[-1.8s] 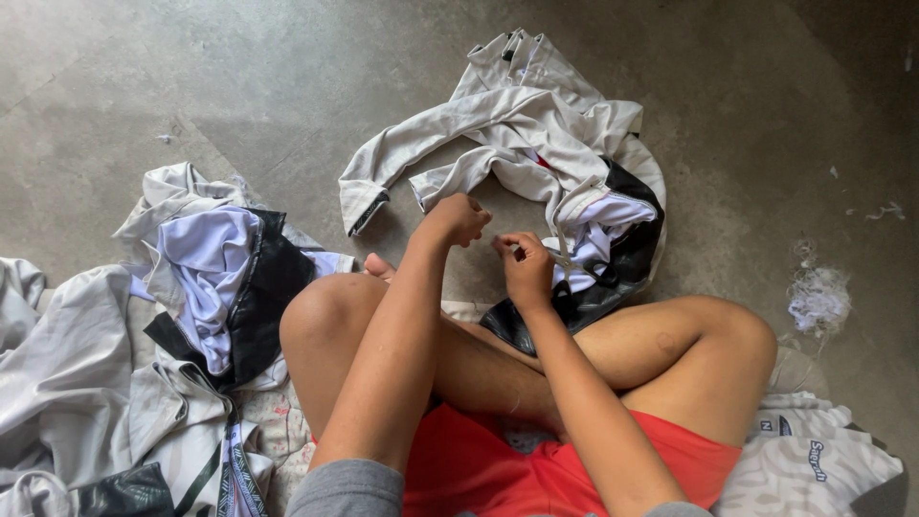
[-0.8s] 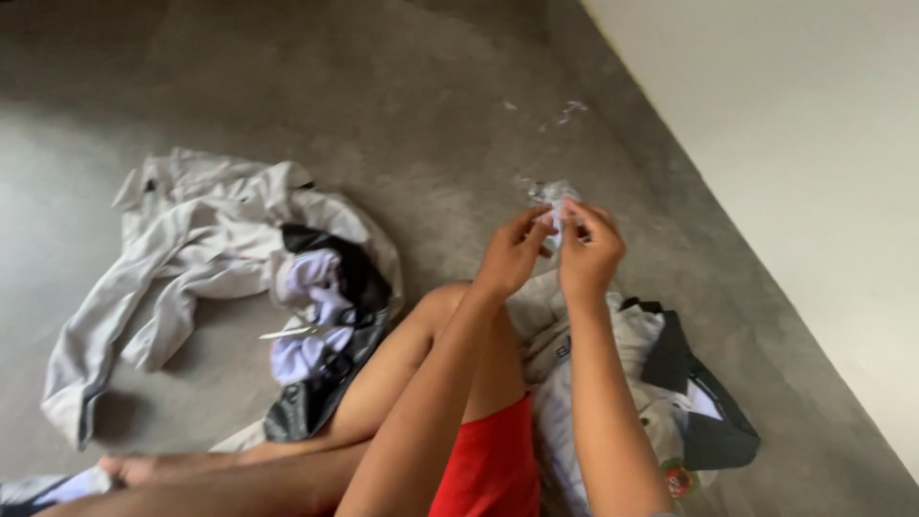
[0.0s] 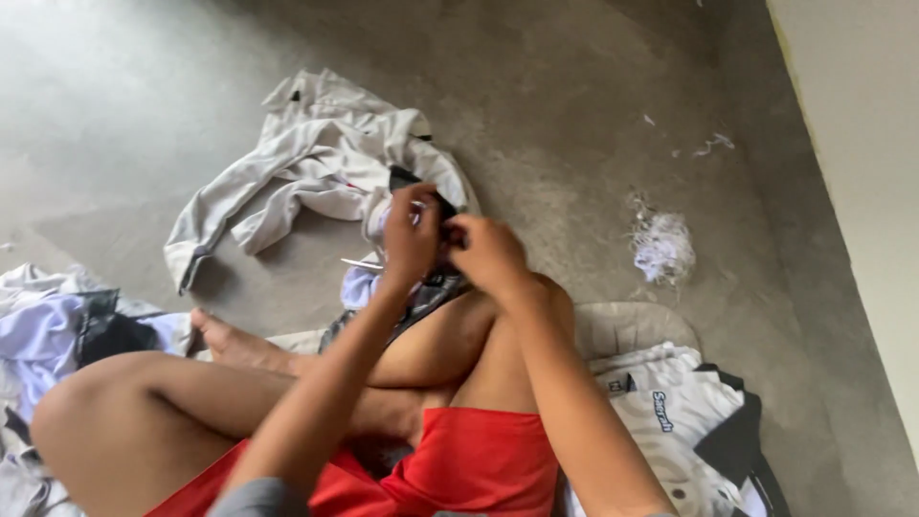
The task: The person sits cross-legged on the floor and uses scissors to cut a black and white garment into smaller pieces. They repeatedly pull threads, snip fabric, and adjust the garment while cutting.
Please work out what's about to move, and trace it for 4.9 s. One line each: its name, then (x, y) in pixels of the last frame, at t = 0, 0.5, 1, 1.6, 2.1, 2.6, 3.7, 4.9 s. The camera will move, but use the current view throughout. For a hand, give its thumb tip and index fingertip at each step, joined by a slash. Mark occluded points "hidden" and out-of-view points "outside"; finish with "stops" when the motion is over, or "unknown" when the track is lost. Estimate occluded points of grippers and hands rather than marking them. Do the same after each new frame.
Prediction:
black and white garment: (359, 187) (359, 187) (351, 200) (351, 205) (358, 212) (337, 207) (337, 213) (333, 206)
black-handled scissors: (368, 266) (375, 275) (378, 277) (389, 285) (404, 268) (364, 248) (415, 228) (415, 228)
left hand: (429, 205)/(433, 188) (344, 266)/(348, 259) (360, 273)/(362, 261) (368, 271)/(368, 249) (366, 273)/(377, 258) (351, 279)/(357, 266) (331, 248)/(336, 249) (333, 248)/(336, 246)
right hand: (446, 246)/(444, 225) (388, 292)/(398, 273) (385, 309)/(403, 280) (390, 306)/(398, 284) (386, 288)/(397, 269) (352, 262)/(366, 240) (388, 232)/(405, 223) (383, 237)/(405, 227)

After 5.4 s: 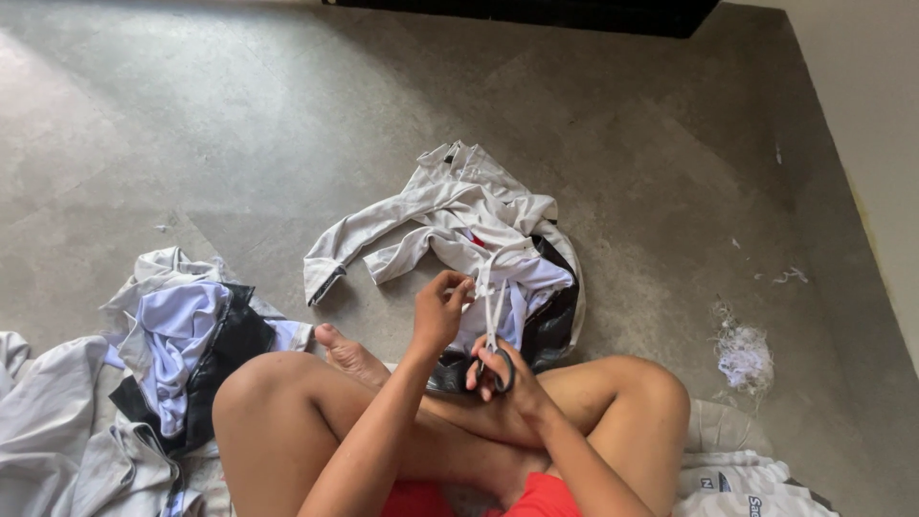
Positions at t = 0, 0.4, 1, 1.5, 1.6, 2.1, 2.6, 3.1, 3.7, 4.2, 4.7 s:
black-handled scissors: (491, 342) (491, 338) (520, 314) (508, 308) stops
left hand: (469, 283)/(471, 281) (472, 285)/(472, 286) (478, 285)/(482, 285) (498, 311)/(502, 315) (498, 313)/(504, 316) (487, 309)/(498, 308) (480, 314)/(491, 297) (481, 296)/(486, 295) (467, 270)/(471, 264) (476, 267)/(479, 259) (514, 310)/(519, 302)
right hand: (482, 347)/(473, 350) (484, 334)/(474, 340) (503, 334)/(526, 303) (493, 320)/(494, 298) (492, 322)/(495, 301) (511, 306)/(516, 301) (506, 313)/(509, 310) (509, 307)/(510, 305) (517, 298)/(515, 295) (510, 302)/(513, 297) (532, 290)/(530, 290)

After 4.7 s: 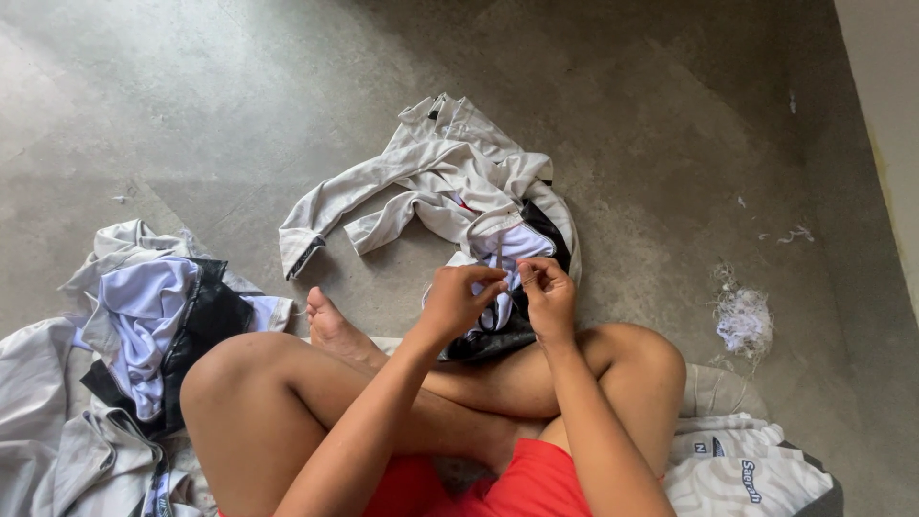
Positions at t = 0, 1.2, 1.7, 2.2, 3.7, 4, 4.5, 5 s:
black-handled scissors: (495, 294) (495, 294) (495, 294) (495, 288) (505, 287) (475, 298) (487, 286) (495, 290)
left hand: (504, 284)/(509, 275) (493, 266)/(504, 282) (453, 246)/(500, 258) (434, 256)/(448, 263) (458, 246)/(460, 248) (451, 244)/(455, 244) (486, 259)/(488, 258) (420, 233)/(424, 230)
right hand: (523, 262)/(521, 262) (489, 283)/(498, 267) (480, 291)/(477, 285) (497, 290)/(504, 277) (482, 303)/(488, 283) (470, 308)/(463, 303) (480, 291)/(475, 288) (476, 297)/(487, 274)

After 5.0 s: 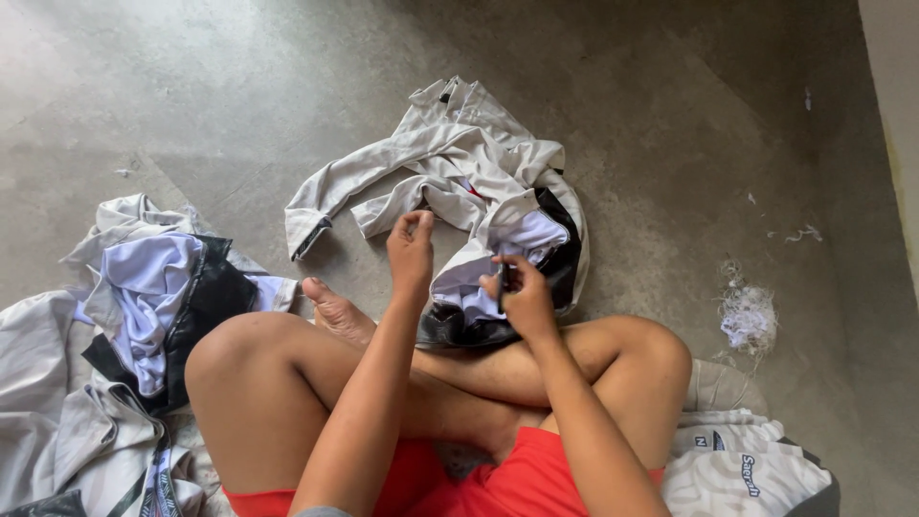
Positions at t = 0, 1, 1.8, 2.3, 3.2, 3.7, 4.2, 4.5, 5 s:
left hand: (428, 216)/(432, 214) (474, 254)/(483, 256) (489, 246)/(493, 280) (464, 235)/(496, 260) (466, 223)/(480, 269) (434, 215)/(470, 242) (468, 237)/(491, 260) (452, 218)/(486, 247) (456, 229)/(480, 246)
right hand: (482, 283)/(494, 261) (504, 295)/(502, 300) (497, 279)/(499, 269) (523, 272)/(522, 276) (506, 287)/(491, 261) (483, 285)/(479, 282) (487, 281)/(484, 272) (475, 294)/(478, 266) (483, 282)/(480, 275)

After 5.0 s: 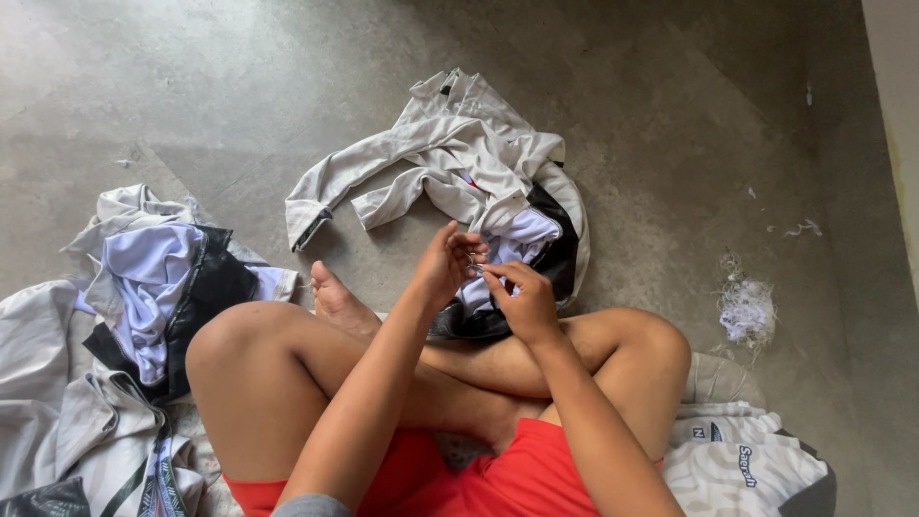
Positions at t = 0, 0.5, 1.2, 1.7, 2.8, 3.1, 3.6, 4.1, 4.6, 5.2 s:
black-handled scissors: (495, 292) (495, 292) (495, 292) (495, 292) (495, 292) (495, 292) (495, 292) (481, 263) (487, 270) (491, 275)
left hand: (455, 222)/(479, 239) (474, 233)/(509, 251) (477, 259)/(512, 234) (461, 250)/(527, 246) (730, 257)/(741, 264) (770, 339)/(772, 312) (727, 285)/(739, 262) (412, 244)/(409, 249) (445, 275)/(445, 275) (446, 268)/(430, 275)
right hand: (481, 274)/(478, 266) (485, 274)/(487, 274) (473, 272)/(472, 230) (462, 299)/(469, 229) (776, 280)/(782, 283) (828, 339)/(849, 328) (731, 263)/(730, 256) (480, 294)/(487, 259) (506, 293)/(502, 270) (508, 295)/(507, 269)

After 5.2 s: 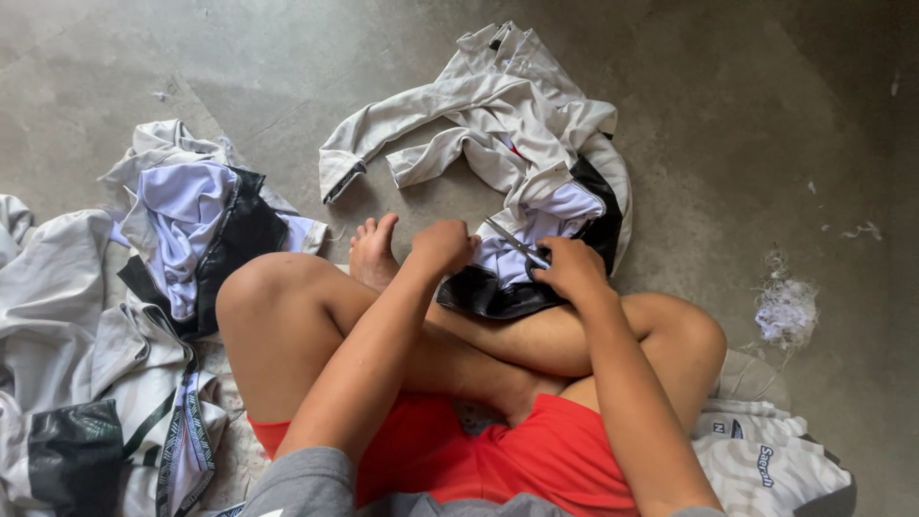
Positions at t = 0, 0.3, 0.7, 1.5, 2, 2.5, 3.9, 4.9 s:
black and white garment: (517, 165) (518, 164) (519, 168) (528, 166) (528, 165) (524, 165) (519, 172) (534, 181)
black-handled scissors: (523, 248) (545, 245) (550, 207) (621, 201) (623, 198) (613, 222) (591, 238) (657, 238)
left hand: (476, 237)/(459, 243) (490, 237)/(476, 221) (522, 233)/(511, 206) (540, 233)/(541, 216) (553, 258)/(547, 214) (553, 246)/(551, 230) (529, 242)/(521, 242) (593, 233)/(603, 217)
right hand: (538, 271)/(539, 244) (541, 268)/(538, 235) (532, 215)/(550, 199) (594, 197)/(607, 194) (610, 183)/(600, 185) (592, 198)/(599, 195) (569, 229)/(597, 231) (622, 234)/(637, 224)

